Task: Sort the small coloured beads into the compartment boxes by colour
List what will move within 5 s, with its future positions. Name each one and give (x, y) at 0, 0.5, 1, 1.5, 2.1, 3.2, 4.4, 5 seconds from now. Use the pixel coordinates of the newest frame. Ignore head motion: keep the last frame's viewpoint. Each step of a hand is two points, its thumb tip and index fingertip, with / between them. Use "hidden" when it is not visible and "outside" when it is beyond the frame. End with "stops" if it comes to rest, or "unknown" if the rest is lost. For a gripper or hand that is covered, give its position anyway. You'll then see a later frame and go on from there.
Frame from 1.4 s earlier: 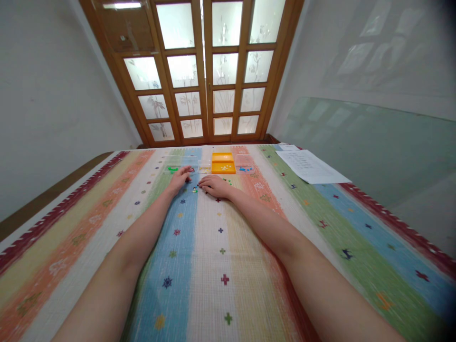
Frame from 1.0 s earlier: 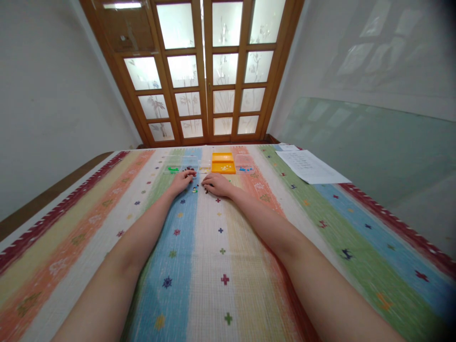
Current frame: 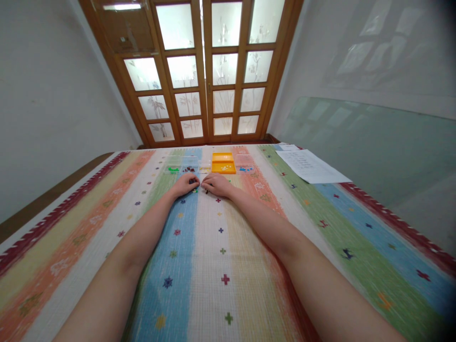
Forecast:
dark brown bead: (197, 183) (192, 172) hidden hidden hidden hidden hidden hidden
left hand: (198, 184)/(198, 184) (193, 177)/(194, 176) (190, 173)/(189, 164) (193, 183)/(197, 183) (195, 191)/(199, 188) (194, 182)/(197, 181) (190, 194)/(187, 191) (193, 186)/(191, 186)
right hand: (202, 185)/(202, 188) (203, 184)/(204, 187) (206, 179)/(206, 182) (239, 159)/(235, 165) (234, 159)/(230, 166) (207, 176)/(210, 181) (202, 188)/(198, 188) (202, 188)/(198, 188)

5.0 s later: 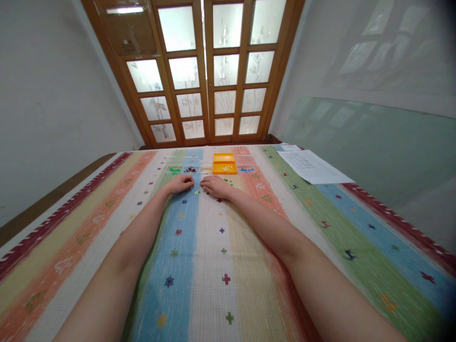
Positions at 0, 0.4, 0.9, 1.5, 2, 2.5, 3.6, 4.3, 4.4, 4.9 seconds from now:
left hand: (195, 186)/(192, 187) (183, 167)/(182, 169) (189, 168)/(187, 170) (193, 172)/(196, 171) (198, 178)/(201, 178) (199, 180)/(200, 183) (204, 189)/(205, 188) (190, 174)/(190, 173) (185, 172)/(185, 171) (177, 168)/(172, 162)
right hand: (203, 189)/(199, 188) (203, 188)/(200, 189) (203, 188)/(200, 189) (203, 187)/(202, 189) (234, 159)/(229, 166) (249, 157)/(242, 164) (229, 163)/(227, 170) (224, 166)/(225, 173) (224, 166)/(224, 174) (207, 180)/(210, 182)

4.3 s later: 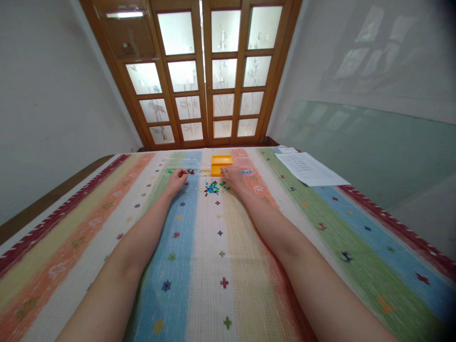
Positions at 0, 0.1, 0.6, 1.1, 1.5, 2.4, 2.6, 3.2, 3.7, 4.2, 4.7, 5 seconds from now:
left hand: (189, 176)/(188, 175) (183, 174)/(183, 173) (175, 170)/(170, 164) (184, 177)/(188, 175) (189, 180)/(194, 180) (186, 174)/(191, 182) (183, 171)/(187, 184) (187, 177)/(191, 186) (202, 184)/(206, 181) (202, 186)/(207, 186) (199, 178)/(201, 185) (199, 178)/(200, 186)
right hand: (222, 168)/(223, 175) (222, 168)/(222, 176) (205, 182)/(208, 185) (202, 194)/(202, 196) (200, 194)/(200, 195) (198, 196)/(195, 196) (198, 196)/(195, 196) (219, 170)/(216, 170) (221, 170)/(218, 170) (213, 178)/(211, 178) (206, 185)/(207, 187) (206, 185)/(206, 187)

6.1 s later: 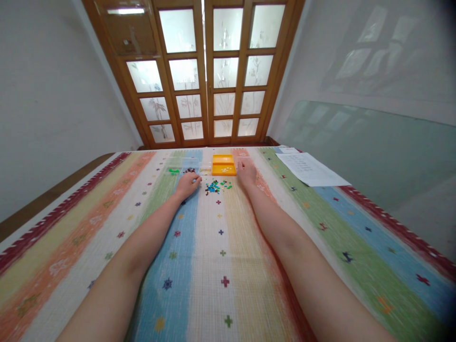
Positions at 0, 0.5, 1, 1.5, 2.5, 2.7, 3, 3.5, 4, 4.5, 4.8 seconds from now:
left hand: (201, 179)/(201, 183) (206, 188)/(205, 190) (207, 188)/(206, 189) (194, 174)/(194, 174) (191, 171)/(191, 169) (191, 172)/(192, 169) (194, 176)/(197, 173) (198, 180)/(202, 180) (200, 181)/(203, 180) (207, 185)/(211, 184) (206, 182)/(210, 182)
right hand: (241, 163)/(238, 167) (231, 166)/(229, 168) (226, 168)/(224, 170) (225, 169)/(222, 171) (200, 195)/(194, 191) (200, 195)/(194, 193) (201, 188)/(197, 186) (211, 178)/(209, 178) (209, 181)/(206, 181) (212, 176)/(211, 178) (212, 175)/(212, 178)

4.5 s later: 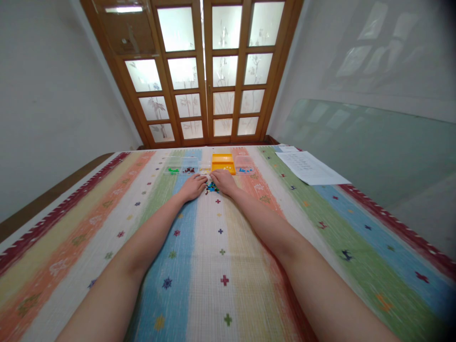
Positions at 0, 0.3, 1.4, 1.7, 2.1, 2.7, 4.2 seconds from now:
left hand: (206, 185)/(210, 184) (205, 182)/(210, 181) (175, 172)/(179, 172) (180, 172)/(182, 170) (193, 177)/(197, 176) (205, 186)/(210, 186) (176, 173)/(177, 169)
right hand: (211, 175)/(210, 178) (211, 175)/(211, 178) (203, 190)/(200, 191) (203, 187)/(201, 189) (219, 170)/(217, 172) (223, 170)/(222, 174) (212, 178)/(210, 179)

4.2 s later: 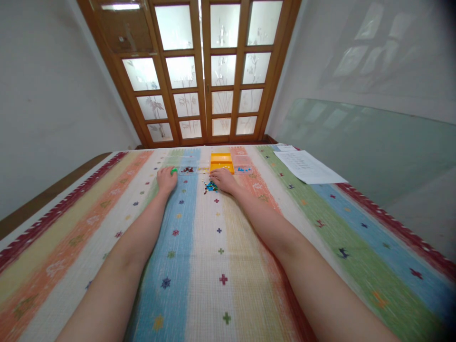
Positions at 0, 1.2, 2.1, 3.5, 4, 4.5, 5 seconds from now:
left hand: (175, 173)/(175, 168) (186, 174)/(188, 170) (205, 186)/(210, 184) (199, 182)/(203, 182) (201, 184)/(205, 182) (211, 189)/(215, 185) (208, 186)/(213, 185)
right hand: (211, 178)/(209, 179) (204, 183)/(201, 183) (219, 171)/(217, 175) (215, 173)/(215, 176) stops

